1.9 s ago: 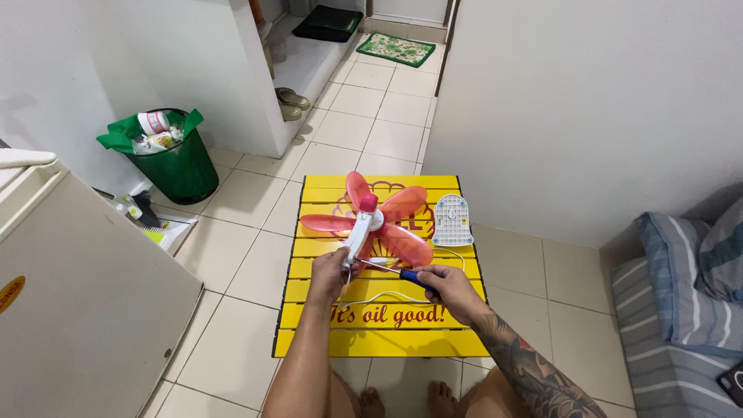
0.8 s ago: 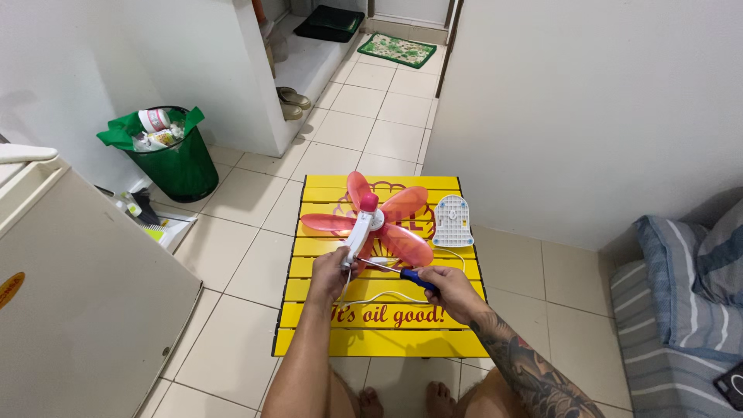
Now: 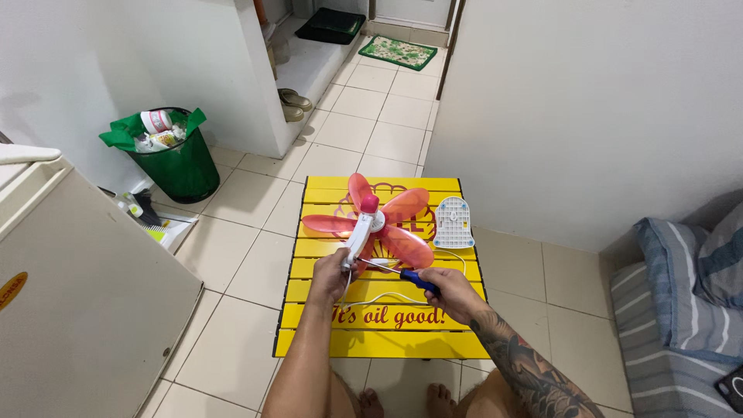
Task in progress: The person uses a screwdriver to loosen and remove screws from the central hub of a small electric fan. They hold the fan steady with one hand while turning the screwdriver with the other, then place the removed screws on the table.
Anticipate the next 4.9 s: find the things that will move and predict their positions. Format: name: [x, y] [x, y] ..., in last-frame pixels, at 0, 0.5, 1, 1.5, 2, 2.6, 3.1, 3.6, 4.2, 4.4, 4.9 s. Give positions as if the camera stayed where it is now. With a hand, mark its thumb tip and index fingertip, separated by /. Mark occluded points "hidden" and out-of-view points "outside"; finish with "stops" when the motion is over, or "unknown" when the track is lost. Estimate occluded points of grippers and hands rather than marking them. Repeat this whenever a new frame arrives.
blue-handled screwdriver: [404, 274] [403, 274] [404, 273] [404, 270] [404, 266] [405, 265] [404, 270] [404, 275] [387, 237] [378, 237] [377, 236]
right hand: [423, 274]/[415, 277] [421, 273]/[413, 275] [431, 262]/[429, 274] [431, 263]/[430, 272] [434, 260]/[434, 268] [426, 278]/[431, 262] [426, 268]/[427, 269] [418, 293]/[416, 275] [375, 256]/[377, 261] [363, 255]/[368, 258] [361, 259]/[364, 261]

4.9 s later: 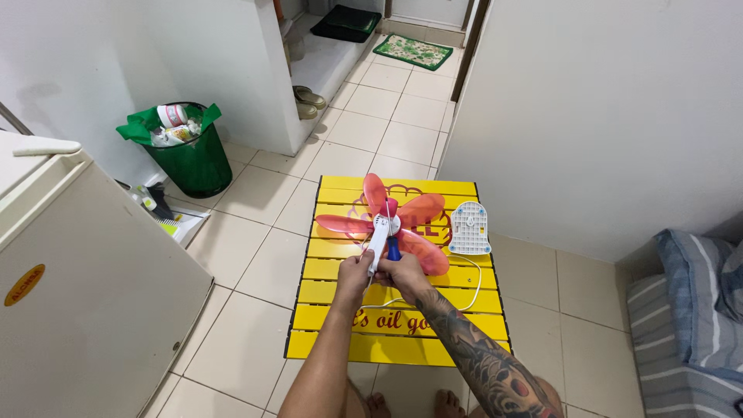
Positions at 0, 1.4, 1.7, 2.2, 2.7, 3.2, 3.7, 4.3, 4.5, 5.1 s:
blue-handled screwdriver: [392, 240] [436, 236] [478, 240] [485, 250] [483, 253] [490, 253] [494, 252] [476, 239] [436, 239] [383, 244]
left hand: [370, 250]/[381, 259] [369, 246]/[369, 257] [406, 242]/[400, 230] [465, 272]/[463, 265] [471, 273]/[468, 270] [454, 265]/[455, 265] [453, 266]/[453, 264] [440, 246]/[442, 238] [397, 235]/[397, 230] [359, 257]/[365, 272]
right hand: [376, 263]/[378, 264] [430, 258]/[429, 259] [469, 261]/[470, 261] [476, 270]/[477, 267] [473, 273]/[476, 273] [479, 269]/[482, 270] [484, 269]/[486, 271] [463, 257]/[467, 257] [425, 259]/[427, 260] [367, 255]/[367, 264]

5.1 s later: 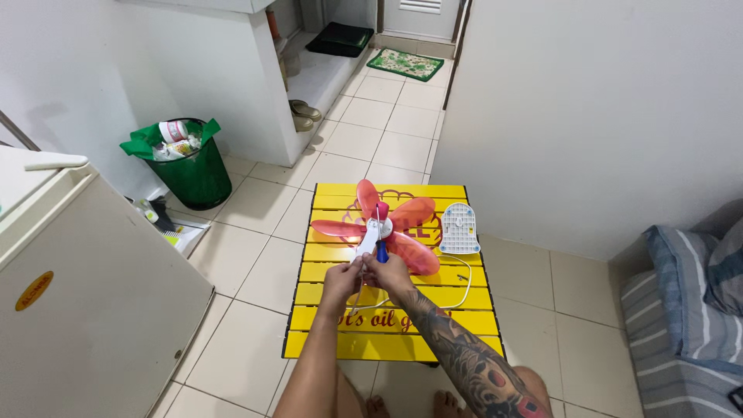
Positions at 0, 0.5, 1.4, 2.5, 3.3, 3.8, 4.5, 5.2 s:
small white fan with pink blades: [375, 231] [376, 233] [379, 232] [370, 233] [369, 212] [362, 215] [367, 217] [368, 218]
blue-handled screwdriver: [381, 244] [388, 243] [402, 250] [437, 267] [422, 256] [415, 259] [405, 257] [407, 255]
left hand: [358, 257]/[364, 272] [364, 260]/[367, 277] [354, 284]/[344, 287] [369, 238]/[379, 244] [343, 220]/[363, 225] [338, 232]/[356, 226] [338, 235]/[360, 231] [342, 234]/[360, 231]
right hand: [366, 255]/[366, 263] [370, 259]/[366, 263] [389, 262]/[387, 271] [434, 285]/[442, 284] [438, 275]/[440, 257] [431, 273]/[438, 253] [420, 277]/[430, 255] [423, 264]/[432, 250]

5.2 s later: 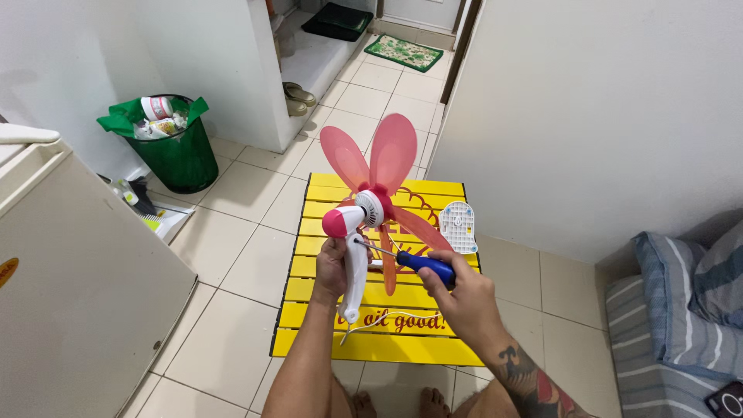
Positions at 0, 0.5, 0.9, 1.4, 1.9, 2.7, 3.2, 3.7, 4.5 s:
left hand: [337, 232]/[356, 230] [347, 237]/[362, 238] stops
right hand: [422, 271]/[432, 257] [438, 261]/[429, 262] [435, 265]/[435, 265] [435, 266]/[438, 265] [431, 274]/[432, 261] [448, 247]/[453, 249] [436, 266]/[447, 243] [445, 252]/[453, 249] [448, 251]/[458, 246]

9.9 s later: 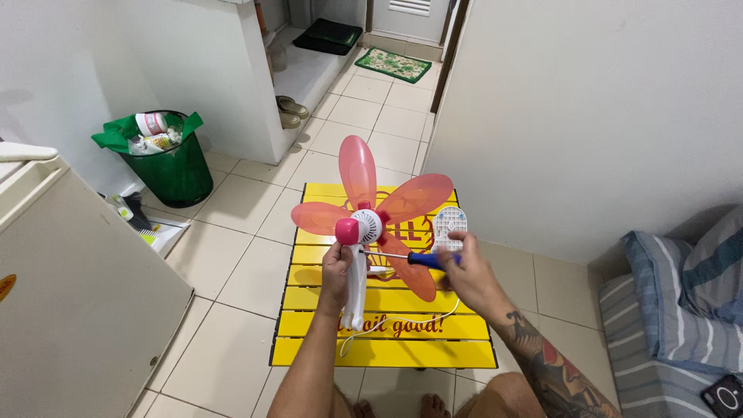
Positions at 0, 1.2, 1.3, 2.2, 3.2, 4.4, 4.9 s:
right hand: [441, 251]/[453, 243] [432, 264]/[444, 240] [430, 262]/[446, 234] [440, 248]/[449, 248] [431, 267]/[445, 245] [436, 259]/[449, 244] [442, 253]/[450, 250]

